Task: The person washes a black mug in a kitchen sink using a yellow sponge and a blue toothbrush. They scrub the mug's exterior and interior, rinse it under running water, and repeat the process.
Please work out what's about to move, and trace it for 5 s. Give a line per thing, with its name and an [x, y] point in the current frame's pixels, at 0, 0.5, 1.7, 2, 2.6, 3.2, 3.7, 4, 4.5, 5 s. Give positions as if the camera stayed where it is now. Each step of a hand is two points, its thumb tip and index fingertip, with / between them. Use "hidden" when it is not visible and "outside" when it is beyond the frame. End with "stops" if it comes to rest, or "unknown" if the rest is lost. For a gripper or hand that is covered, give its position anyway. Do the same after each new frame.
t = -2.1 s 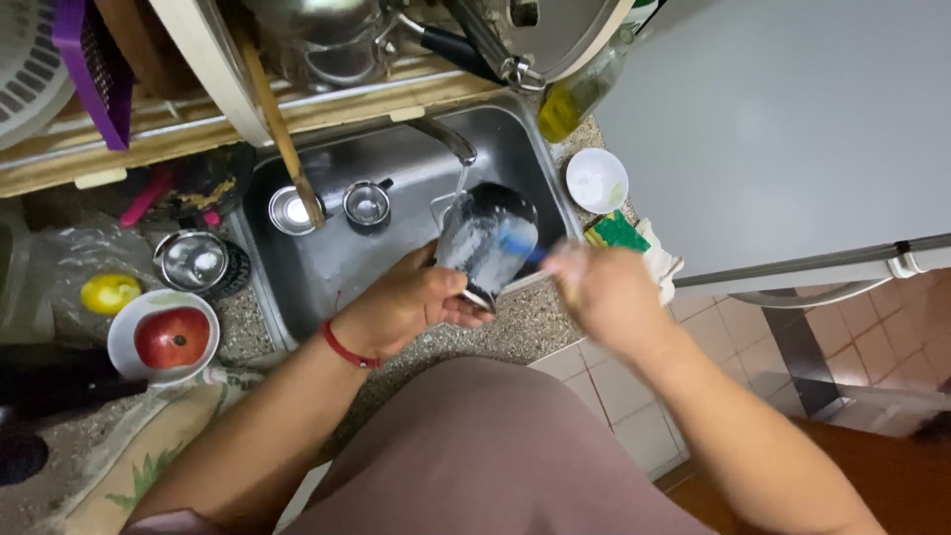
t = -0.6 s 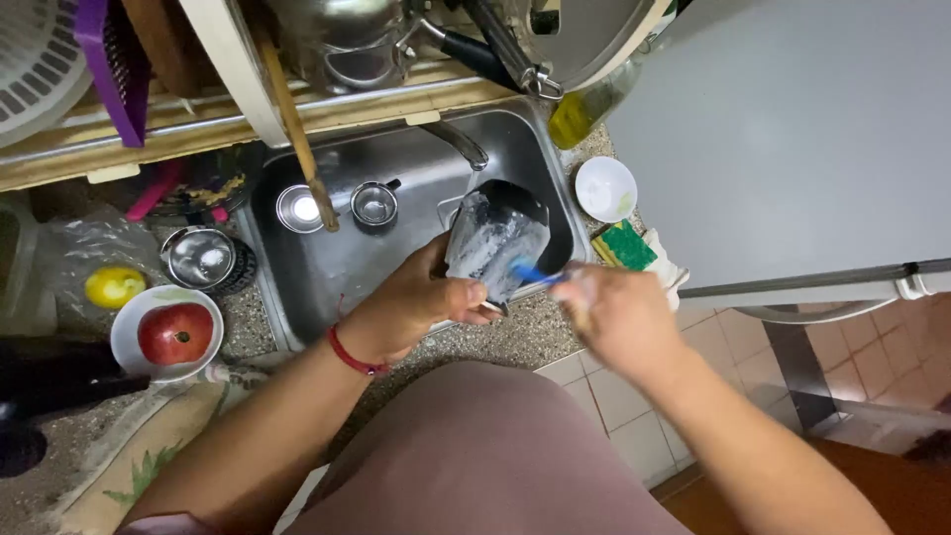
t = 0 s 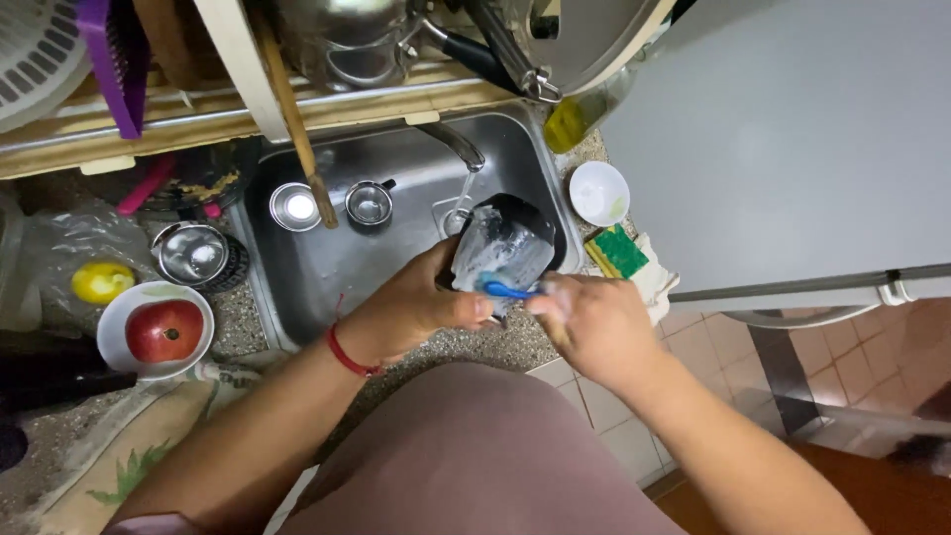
black mug with white lettering: [502, 250] [503, 254] [500, 244] [499, 246] [501, 245] [501, 242] [494, 229] stops
blue and yellow toothbrush: [533, 296] [556, 287] [546, 277] [569, 258] [581, 251] [556, 277] [539, 277] [526, 287] [529, 277] [530, 271]
left hand: [498, 303]/[503, 246] [498, 310]/[505, 243] [505, 310]/[495, 233] [503, 311]/[494, 229] [502, 316]/[490, 216] [503, 309]/[494, 218] [513, 305]/[474, 201] [513, 300]/[466, 188] [513, 298]/[469, 194] [508, 296]/[459, 188]
right hand: [538, 293]/[552, 292] [548, 292]/[567, 294] [534, 292]/[568, 305] [551, 271]/[576, 291] [573, 260]/[596, 271] [548, 285]/[569, 294] [534, 283]/[564, 288] [519, 287]/[551, 297] [520, 277]/[549, 282] [526, 277]/[550, 277]

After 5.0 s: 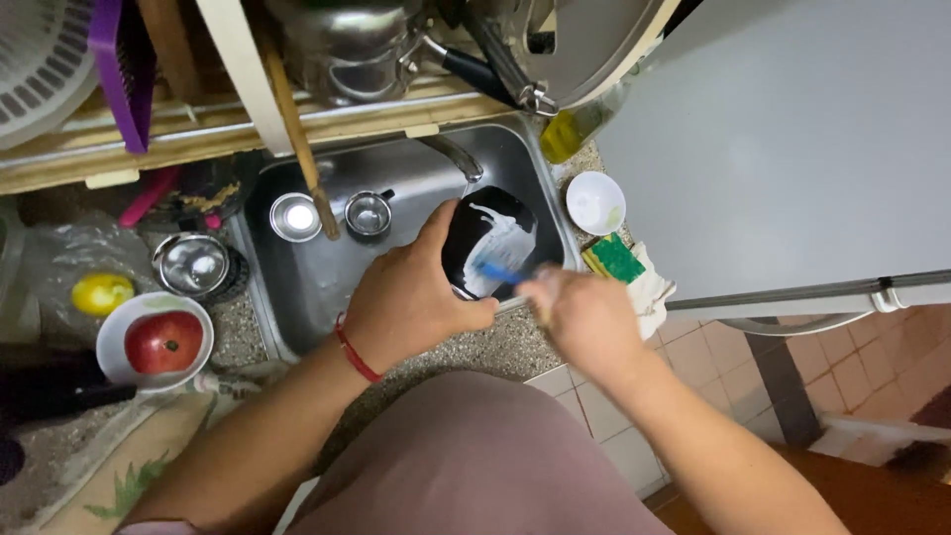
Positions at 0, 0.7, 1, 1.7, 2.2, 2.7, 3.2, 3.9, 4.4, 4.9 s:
black mug with white lettering: [490, 242] [489, 236] [485, 237] [483, 229] [476, 236] [474, 237] [475, 236] [466, 256] [466, 264] [473, 275]
blue and yellow toothbrush: [528, 282] [516, 287] [533, 265] [506, 268] [512, 263] [528, 252] [533, 250] [538, 257] [541, 280] [520, 293]
left hand: [507, 307]/[458, 201] [510, 304]/[460, 194] [507, 303]/[459, 193] [486, 290]/[444, 186] [481, 289]/[438, 192] [479, 292]/[438, 197] [477, 287]/[444, 182] [460, 234]/[457, 203] [460, 219]/[467, 203] [468, 229]/[482, 216]
right hand: [524, 288]/[547, 288] [510, 287]/[540, 296] [515, 281]/[541, 281] [505, 272]/[533, 287] [505, 267]/[526, 271] [519, 258]/[542, 265] [529, 256]/[548, 262] [529, 262]/[554, 275] [540, 281]/[570, 284] [526, 294]/[554, 290]

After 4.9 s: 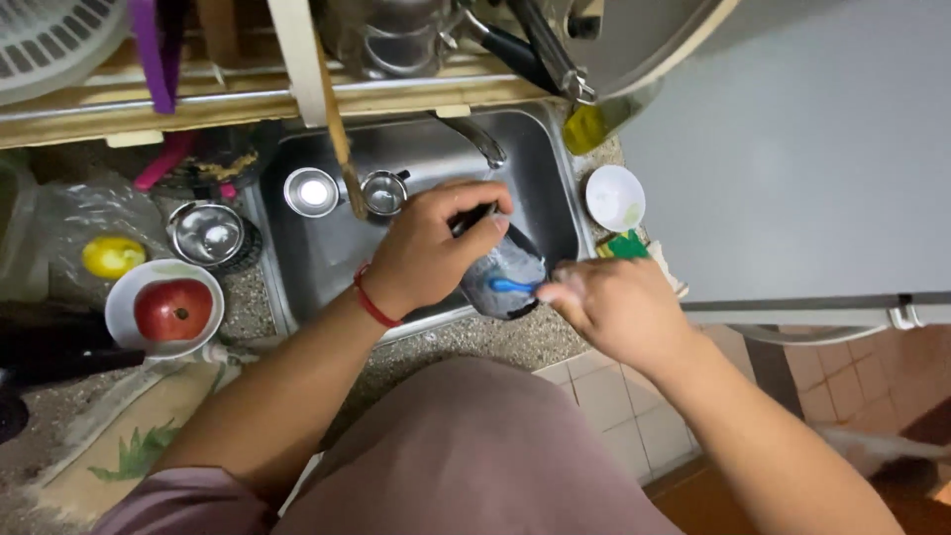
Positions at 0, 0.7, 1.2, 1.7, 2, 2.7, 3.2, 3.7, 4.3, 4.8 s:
black mug with white lettering: [499, 269] [502, 291] [503, 292] [509, 306] [505, 315] [499, 305] [503, 304] [526, 234] [535, 243] [489, 233]
blue and yellow toothbrush: [541, 290] [573, 297] [580, 285] [568, 279] [564, 289] [558, 302] [555, 306] [595, 257] [596, 244] [547, 286]
left hand: [498, 221]/[512, 209] [538, 242]/[556, 225] [541, 245]/[561, 231] [548, 256]/[569, 246] [553, 258]/[573, 252] [541, 255]/[563, 253] [548, 258]/[570, 249] [515, 225]/[488, 200] [541, 315]/[501, 170] [471, 252]/[499, 265]
right hand: [548, 292]/[574, 289] [569, 300]/[593, 296] [571, 298]/[598, 289] [559, 290]/[588, 293] [559, 303]/[588, 309] [555, 301]/[590, 305] [550, 304]/[590, 311] [592, 267]/[591, 259] [583, 245]/[579, 192] [547, 296]/[556, 282]

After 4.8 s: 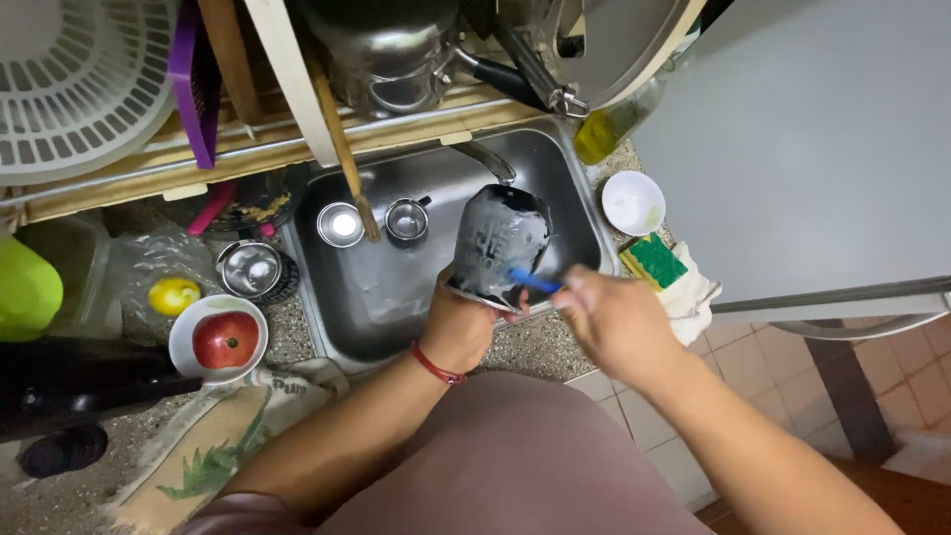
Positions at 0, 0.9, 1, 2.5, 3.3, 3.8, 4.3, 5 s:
black mug with white lettering: [499, 244] [517, 248] [515, 250] [521, 244] [513, 239] [520, 241] [522, 244] [524, 253]
blue and yellow toothbrush: [557, 290] [566, 273] [579, 263] [555, 292] [556, 291] [561, 277] [561, 290] [581, 278]
left hand: [483, 263]/[512, 274] [513, 271]/[498, 290] [509, 270]/[504, 275] [508, 265]/[511, 291] [502, 248]/[489, 196] [505, 251]/[495, 195] [482, 256]/[491, 193] [464, 254]/[498, 201]
right hand: [556, 299]/[566, 286] [560, 288]/[573, 286] [569, 284]/[585, 280] [561, 294]/[579, 286] [554, 293]/[570, 292] [563, 294]/[581, 286] [565, 296]/[581, 295] [572, 285]/[591, 278]

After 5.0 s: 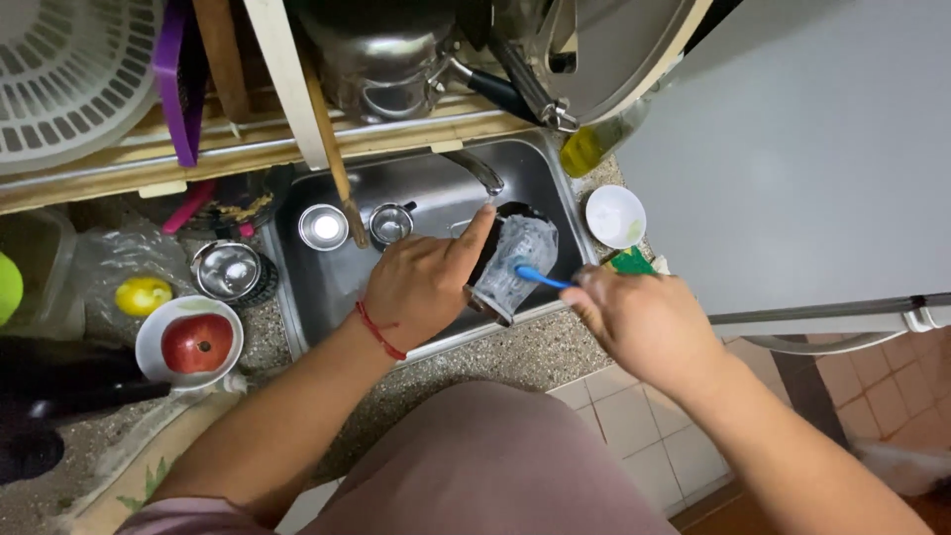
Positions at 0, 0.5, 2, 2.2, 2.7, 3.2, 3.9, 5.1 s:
black mug with white lettering: [510, 262] [507, 268] [501, 250] [497, 249] [496, 247] [489, 244] [494, 243] [499, 245]
blue and yellow toothbrush: [566, 287] [575, 260] [527, 293] [527, 294] [532, 293] [528, 295] [542, 285] [560, 271]
left hand: [449, 261]/[486, 208] [447, 258]/[489, 217] [489, 252]/[482, 202] [496, 257]/[480, 210] [495, 251]/[483, 216] [477, 276]/[491, 264] [478, 269]/[493, 261] [487, 245]/[496, 234]
right hand: [558, 294]/[575, 287] [567, 277]/[588, 282] [535, 294]/[552, 293] [531, 293]/[553, 294] [538, 295]/[555, 295] [532, 298]/[551, 296] [543, 291]/[561, 290] [547, 289]/[549, 292]

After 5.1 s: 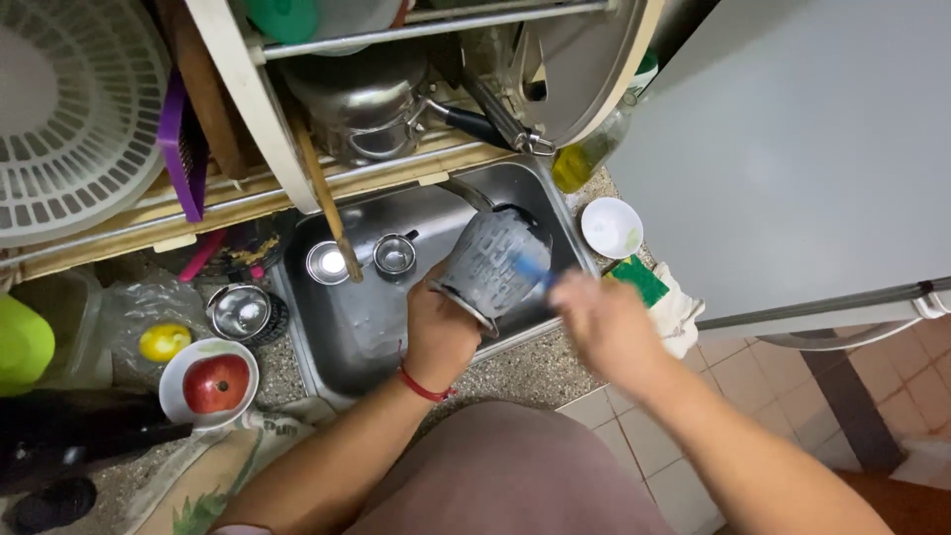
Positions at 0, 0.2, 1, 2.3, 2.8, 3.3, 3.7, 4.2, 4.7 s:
black mug with white lettering: [495, 265] [494, 261] [483, 261] [499, 269] [515, 284] [490, 242] [479, 240] [464, 245] [478, 231]
blue and yellow toothbrush: [557, 285] [533, 310] [558, 281] [565, 267] [554, 274] [585, 310] [569, 268] [507, 235] [509, 235]
left hand: [482, 265]/[491, 254] [477, 263]/[486, 251] [467, 265]/[458, 220] [443, 280]/[468, 230] [463, 284]/[501, 244] [462, 255]/[468, 222] [471, 242]/[470, 216] [440, 242]/[444, 233] [472, 208]/[466, 196]
right hand: [545, 304]/[549, 306] [536, 315]/[540, 316] [550, 304]/[548, 305] [550, 289]/[572, 296] [550, 293]/[565, 300] [588, 317]/[584, 331] [559, 272]/[556, 287] [504, 213]/[487, 226] [493, 222]/[485, 218]

